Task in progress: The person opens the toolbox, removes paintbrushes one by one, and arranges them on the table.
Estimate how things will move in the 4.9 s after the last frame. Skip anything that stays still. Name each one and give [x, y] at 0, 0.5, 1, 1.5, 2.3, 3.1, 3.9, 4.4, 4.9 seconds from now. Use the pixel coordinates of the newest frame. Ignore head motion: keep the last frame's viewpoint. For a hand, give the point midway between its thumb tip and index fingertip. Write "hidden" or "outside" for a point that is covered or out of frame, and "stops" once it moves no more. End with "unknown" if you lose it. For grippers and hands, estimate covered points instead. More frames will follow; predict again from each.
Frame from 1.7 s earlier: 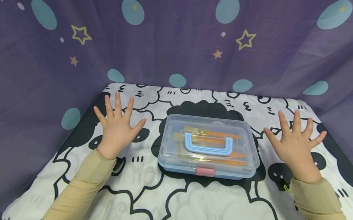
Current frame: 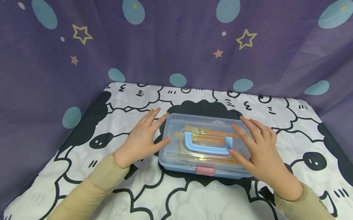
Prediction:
right hand: [227, 138] [215, 154] [200, 174] [201, 174] stops

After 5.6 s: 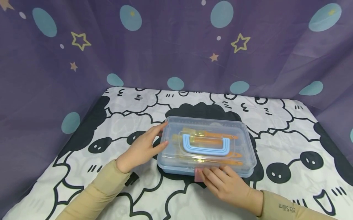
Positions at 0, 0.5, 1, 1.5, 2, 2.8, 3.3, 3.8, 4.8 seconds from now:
right hand: [200, 176] [200, 174] [199, 175] [200, 177] [201, 176] [203, 176] [203, 176] [201, 180] [199, 196]

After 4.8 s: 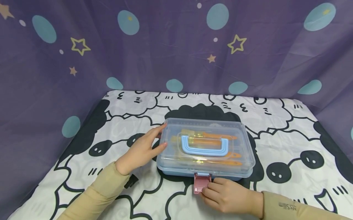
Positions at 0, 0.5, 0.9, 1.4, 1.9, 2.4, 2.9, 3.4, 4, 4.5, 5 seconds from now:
left hand: [164, 134] [164, 133] [163, 134] [164, 134] [164, 134] [164, 134] [163, 133] [163, 134] [163, 134] [163, 134] [164, 141]
right hand: [198, 197] [199, 197] [200, 192] [201, 188] [199, 188] [199, 185] [214, 166] [235, 140] [238, 144] [238, 156] [239, 160]

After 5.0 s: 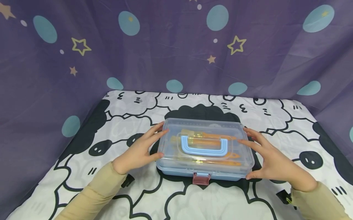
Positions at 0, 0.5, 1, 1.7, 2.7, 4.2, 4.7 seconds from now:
left hand: [164, 141] [164, 156] [165, 156] [164, 154] [159, 143] [157, 125] [154, 123]
right hand: [238, 160] [237, 161] [237, 160] [236, 159] [244, 149] [246, 130] [250, 124]

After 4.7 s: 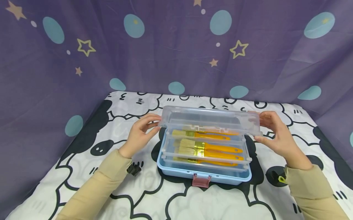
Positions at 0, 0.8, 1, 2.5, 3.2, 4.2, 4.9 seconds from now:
blue plastic toolbox with clear lid: [206, 147] [206, 144] [206, 144] [206, 139] stops
left hand: [157, 123] [158, 117] [159, 115] [158, 98] [157, 95] [155, 92] [157, 97]
right hand: [251, 127] [249, 122] [249, 123] [244, 110] [253, 104] [254, 104] [252, 107]

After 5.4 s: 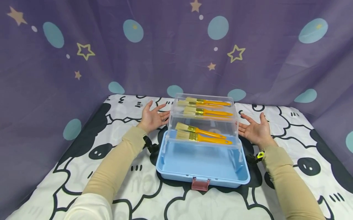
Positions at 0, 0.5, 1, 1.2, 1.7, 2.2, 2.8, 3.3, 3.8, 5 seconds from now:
left hand: [156, 102] [156, 103] [154, 100] [153, 99] [155, 96] [162, 104] [166, 113] [169, 116] stops
right hand: [247, 112] [245, 112] [248, 111] [250, 109] [254, 105] [253, 107] [245, 117] [245, 118] [247, 109] [226, 79]

